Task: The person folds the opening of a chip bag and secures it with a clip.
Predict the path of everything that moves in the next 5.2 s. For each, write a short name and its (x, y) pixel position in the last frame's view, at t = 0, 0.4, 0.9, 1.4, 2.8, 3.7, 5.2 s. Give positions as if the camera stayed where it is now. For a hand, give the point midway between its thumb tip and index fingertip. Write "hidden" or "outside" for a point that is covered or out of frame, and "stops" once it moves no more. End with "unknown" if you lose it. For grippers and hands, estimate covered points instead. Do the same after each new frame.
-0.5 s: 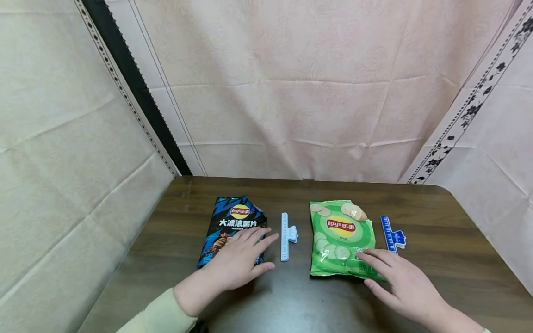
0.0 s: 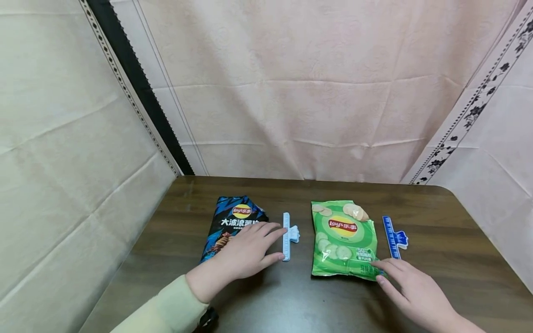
left hand: (285, 242) (289, 236) (297, 222) (307, 213) (317, 203) (317, 204) (326, 188)
right hand: (371, 272) (377, 267) (376, 266) (375, 268) (374, 276) (373, 275) (377, 283)

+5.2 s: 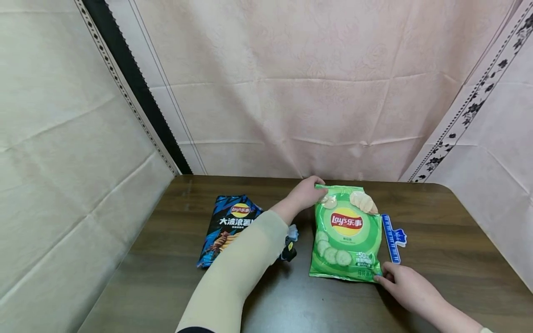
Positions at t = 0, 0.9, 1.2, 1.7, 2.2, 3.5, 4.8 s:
left hand: (324, 187) (328, 182) (326, 183) (324, 183) (329, 186) (352, 190) (353, 192)
right hand: (376, 281) (370, 273) (368, 270) (362, 261) (361, 259) (361, 260) (374, 231)

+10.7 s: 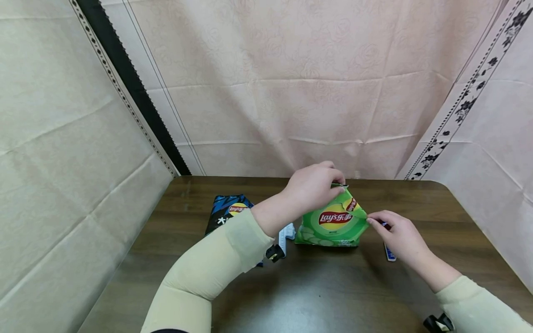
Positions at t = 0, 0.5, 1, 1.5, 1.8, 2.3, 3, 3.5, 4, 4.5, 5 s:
dark blue bag clip: (388, 236) (388, 236) (388, 236) (388, 236) (391, 235) (393, 236) (393, 235) (393, 236) (391, 233) (390, 223) (390, 220)
right hand: (365, 220) (370, 221) (391, 220) (401, 234) (400, 234) (399, 234) (399, 226) (396, 231) (396, 225) (395, 219) (396, 219)

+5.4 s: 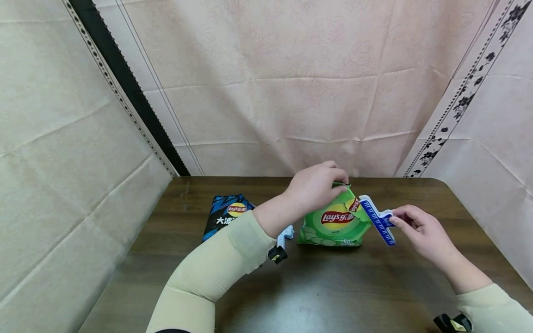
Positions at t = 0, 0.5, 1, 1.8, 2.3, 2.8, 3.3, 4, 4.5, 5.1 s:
dark blue bag clip: (379, 219) (375, 217) (369, 216) (362, 210) (362, 209) stops
right hand: (389, 218) (384, 216) (379, 214) (370, 206) (369, 205) (369, 204) (368, 205) (367, 206) (367, 205) (373, 215)

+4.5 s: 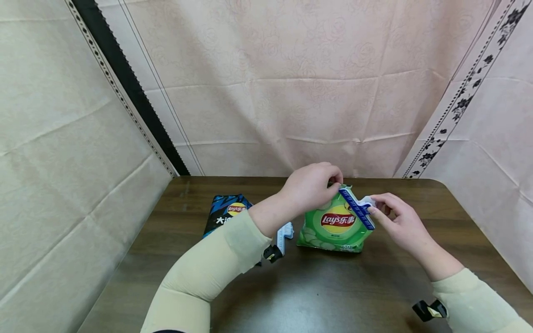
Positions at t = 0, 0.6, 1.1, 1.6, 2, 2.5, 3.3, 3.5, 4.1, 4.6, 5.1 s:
green Lay's chip bag: (336, 221) (336, 220) (336, 220) (336, 219) (335, 220) (335, 220) (336, 223) (336, 224) (341, 228) (339, 230) (339, 234)
dark blue bag clip: (358, 207) (358, 207) (358, 207) (358, 206) (356, 205) (355, 204) (352, 201) (352, 199) (353, 201) (350, 205) (347, 211)
left hand: (338, 187) (338, 186) (338, 185) (339, 183) (335, 184) (330, 183) (326, 181) (326, 178) (324, 179) (321, 186) (317, 199)
right hand: (367, 205) (372, 215) (363, 242) (357, 252) (357, 252) (358, 252) (362, 255) (365, 256) (374, 264) (376, 267) (378, 265)

